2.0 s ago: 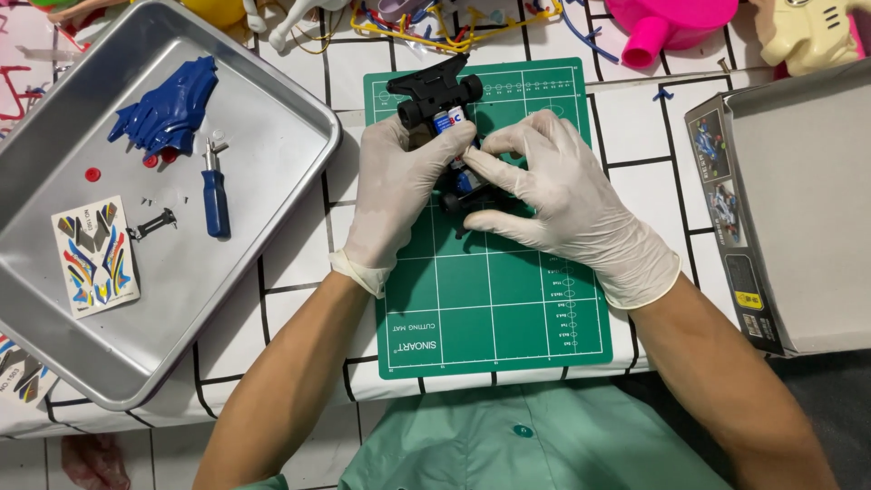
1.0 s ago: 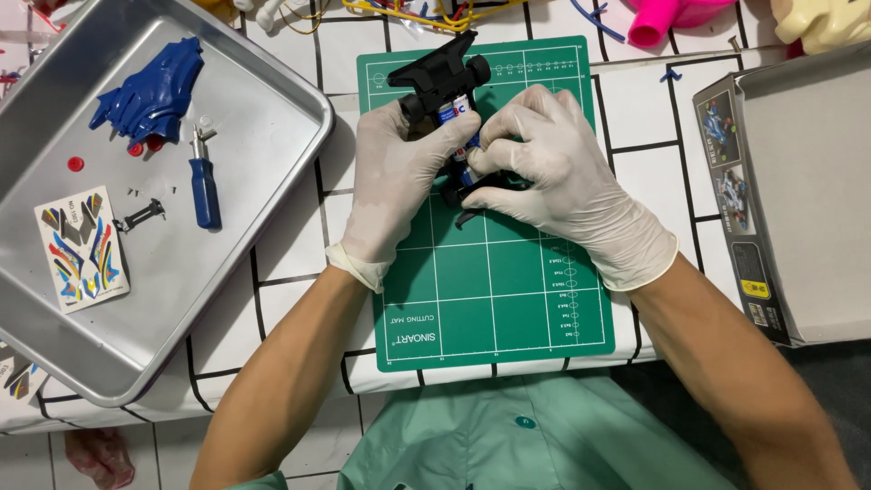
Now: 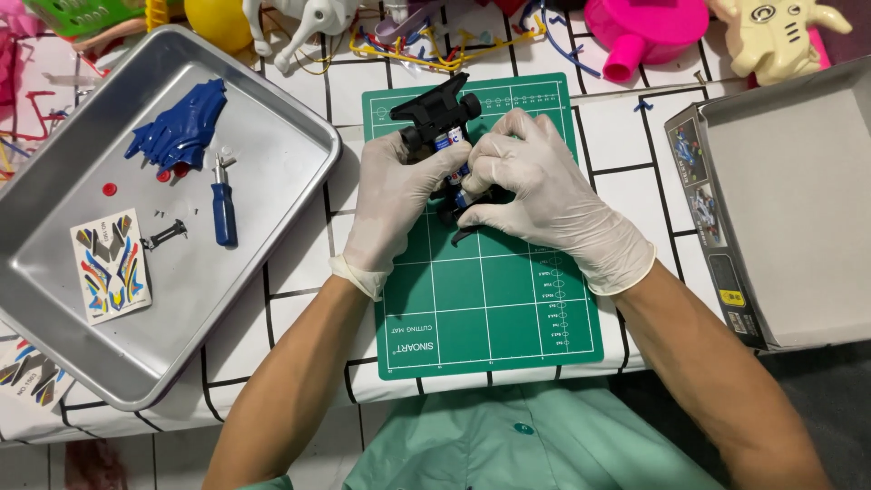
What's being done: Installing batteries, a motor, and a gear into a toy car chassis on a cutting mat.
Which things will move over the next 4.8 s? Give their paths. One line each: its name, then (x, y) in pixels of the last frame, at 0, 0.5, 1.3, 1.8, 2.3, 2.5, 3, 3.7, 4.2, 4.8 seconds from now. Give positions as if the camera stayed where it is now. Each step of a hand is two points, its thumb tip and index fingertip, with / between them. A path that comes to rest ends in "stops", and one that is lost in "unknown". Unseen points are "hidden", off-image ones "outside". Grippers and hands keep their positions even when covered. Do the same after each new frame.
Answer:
black toy car chassis: (453, 152) (440, 147) (438, 147) (439, 146) (440, 151) (439, 149) (435, 149) (438, 148) (442, 147) (460, 171)
small grey motor with blue cap: (464, 199) hidden hidden hidden (455, 189) (456, 185) (457, 184) (460, 185) (476, 181) (517, 190)
blue and white AA battery: (456, 137) (442, 126) (442, 130) (441, 131) (440, 133) (443, 131) (435, 130) (439, 131) (441, 129) (465, 155)
left hand: (476, 146)/(461, 146) (465, 132)/(452, 143) (457, 136)/(448, 148) (456, 137)/(453, 139) (457, 139)/(451, 141) (457, 138)/(446, 144) (449, 134)/(446, 142) (455, 136)/(449, 135) (457, 135)/(448, 137) (483, 171)/(416, 128)
right hand: (454, 218)/(479, 195) (454, 203)/(438, 167) (455, 190)/(451, 176) (449, 193)/(451, 181) (458, 196)/(452, 169) (459, 172)/(458, 167) (468, 161)/(454, 167) (466, 161)/(459, 161) (483, 166)/(473, 153) (517, 190)/(548, 193)

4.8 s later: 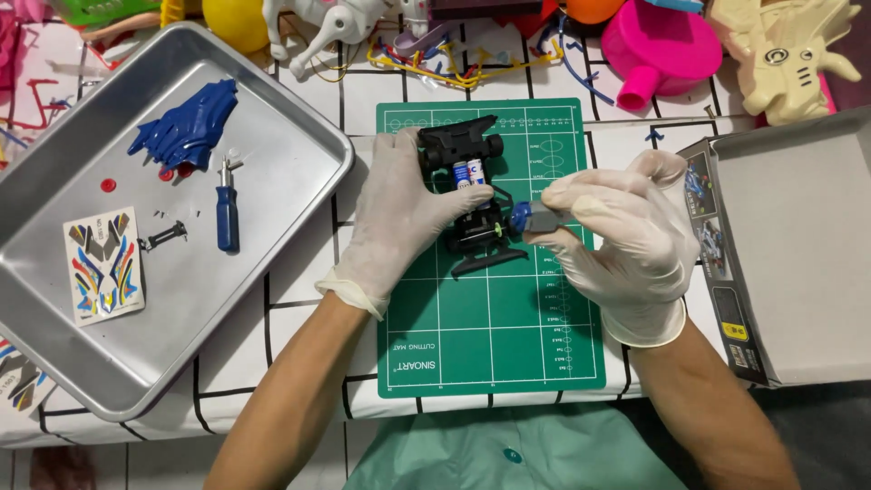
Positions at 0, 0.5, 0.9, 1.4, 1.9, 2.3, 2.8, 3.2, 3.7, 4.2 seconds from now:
black toy car chassis: (471, 191) (481, 159) stops
small grey motor with blue cap: (535, 218) (534, 219) (538, 207) (535, 211) (535, 215) (542, 210) (542, 213) (539, 203) (519, 185) (518, 170)
blue and white AA battery: (478, 176) (487, 155) stops
left hand: (495, 192)/(428, 144) (495, 205)/(498, 153) (529, 221)/(520, 174) (522, 222)/(521, 183) (516, 228)/(515, 194) (528, 240)/(521, 185) (527, 234)/(525, 203) (526, 224)/(521, 186) (516, 197)/(510, 166) (470, 177)/(470, 160)
right hand: (536, 218)/(565, 223) (521, 235)/(571, 202) (528, 208)/(580, 191) (525, 214)/(569, 191) (536, 212)/(556, 203) (533, 222)/(590, 180) (525, 237)/(583, 183) (528, 223)/(562, 176) (517, 181)/(528, 163) (515, 175)/(524, 146)

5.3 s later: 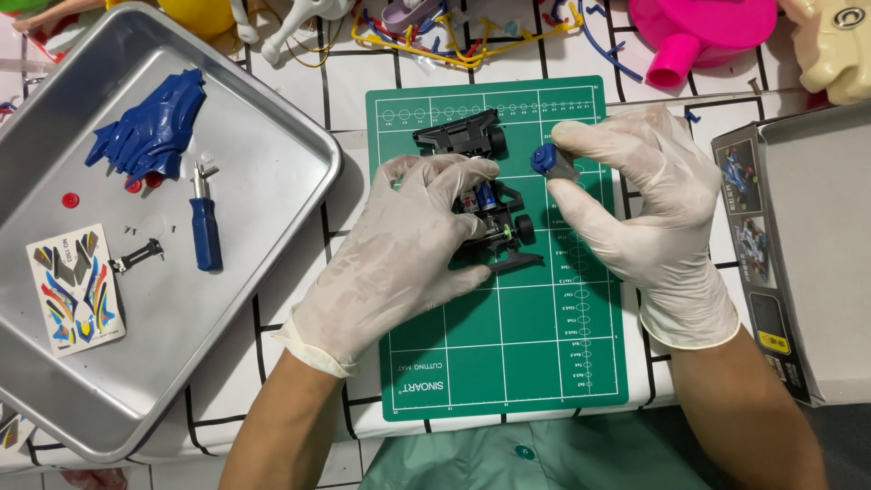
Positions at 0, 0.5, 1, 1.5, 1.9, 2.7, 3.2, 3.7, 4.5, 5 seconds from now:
black toy car chassis: (483, 193) (487, 202) (485, 207) (485, 208) (472, 215) (467, 212) (467, 213) (469, 210) (468, 212) (475, 220)
small grey motor with blue cap: (553, 162) (551, 159) (549, 159) (543, 169) (484, 236) hidden hidden hidden hidden hidden
left hand: (488, 269)/(463, 238) (490, 277)/(476, 255) (490, 272)/(470, 256) (482, 273)/(478, 247) (459, 204)/(464, 188) (483, 238)/(462, 214) (478, 239)/(444, 233) (445, 226)/(438, 238) (472, 236)/(439, 240) (482, 243)/(433, 184)
right hand: (551, 167)/(566, 132) (551, 167)/(565, 127) (552, 167)/(564, 127) (542, 173)/(553, 144) (486, 242)/(485, 223) (480, 243)/(475, 228) (481, 242)/(478, 243) (501, 226)/(469, 240) (501, 247)/(481, 248) (504, 256)/(478, 247)

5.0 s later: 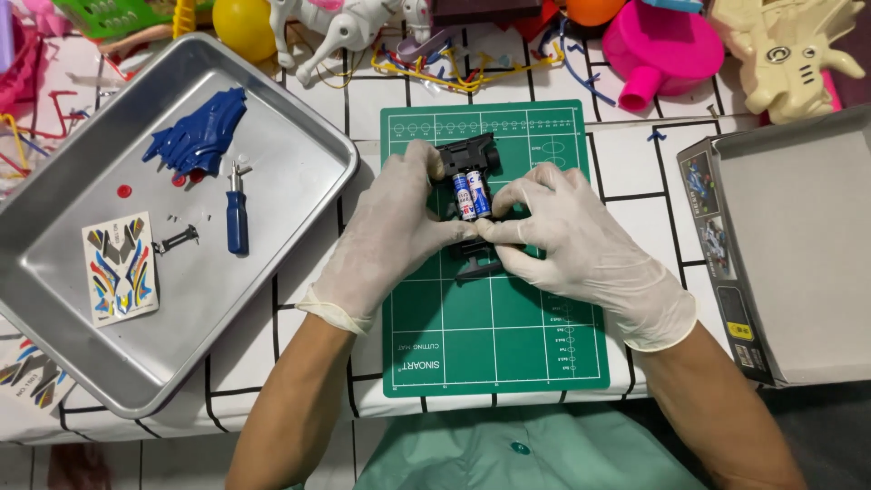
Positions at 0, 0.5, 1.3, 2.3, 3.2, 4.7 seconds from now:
black toy car chassis: (474, 204) (483, 204) (509, 172) (515, 163) (534, 194) (533, 202)
small grey motor with blue cap: hidden (494, 231) (512, 211) (513, 205) (536, 238) (533, 246)
blue and white AA battery: (479, 193) (490, 194) (518, 169) (524, 166) (543, 198) (540, 207)
left hand: (480, 234)/(439, 181) (495, 228)/(449, 154) (516, 209)/(456, 135) (510, 212)/(482, 126) (543, 232)/(534, 175) (545, 244)/(533, 183)
right hand: (499, 243)/(476, 235) (501, 228)/(524, 193) (520, 206)/(501, 164) (513, 214)/(516, 157) (551, 172)/(554, 130) (550, 170)/(553, 135)

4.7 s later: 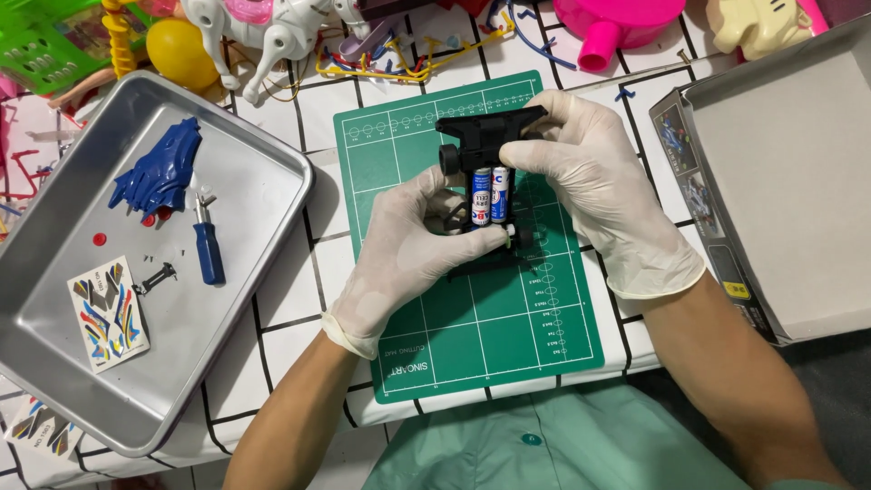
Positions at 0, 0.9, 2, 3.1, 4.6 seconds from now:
black toy car chassis: (491, 191) (505, 187) (499, 171) (437, 133) (417, 150)
small grey motor with blue cap: (498, 235) (508, 234) (503, 218) (450, 179) (435, 201)
blue and white AA battery: (499, 195) (514, 186) (509, 168) (445, 126) (427, 149)
left hand: (507, 233)/(490, 170) (492, 216)/(507, 183) (486, 236)/(497, 168) (438, 203)/(431, 127) (433, 176)/(421, 147)
right hand: (502, 155)/(502, 116) (509, 136)/(511, 105) (520, 121)/(495, 111) (495, 195)/(479, 159) (481, 221)/(466, 177)

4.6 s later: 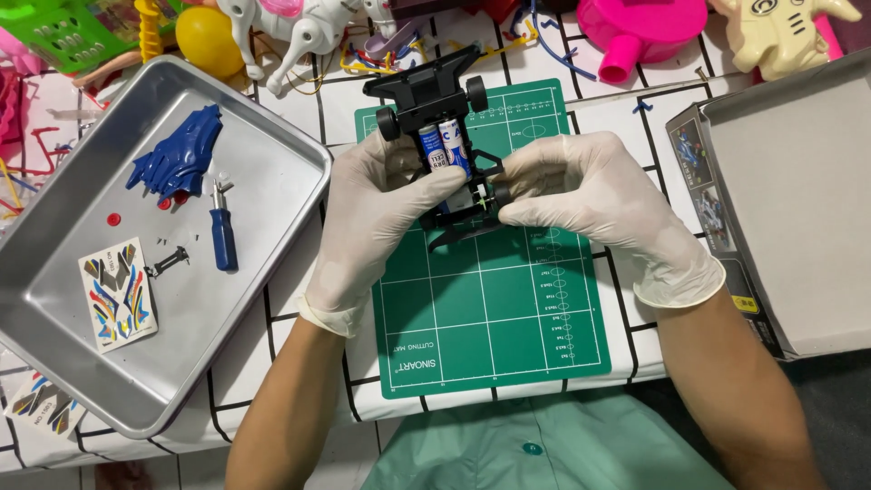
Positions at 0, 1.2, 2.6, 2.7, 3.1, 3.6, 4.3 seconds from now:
black toy car chassis: (445, 147) (491, 193) (501, 193) (501, 191) (498, 181) (482, 172) (473, 164)
small grey motor with blue cap: (459, 199) (491, 240) (507, 243) (507, 241) (499, 232) (485, 219) (474, 211)
blue and white AA battery: (455, 147) (500, 195) (512, 196) (512, 193) (508, 187) (491, 170) (482, 167)
left hand: (462, 172)/(450, 145) (496, 191)/(490, 196) (484, 195)/(502, 168) (487, 198)/(503, 169) (481, 188)/(492, 157) (474, 176)/(482, 153) (461, 173)/(472, 147)
right hand: (502, 221)/(489, 177) (494, 178)/(498, 137) (511, 177)/(516, 129) (513, 171)/(521, 128) (519, 160)/(564, 68) (480, 183)/(492, 145) (474, 183)/(484, 141)

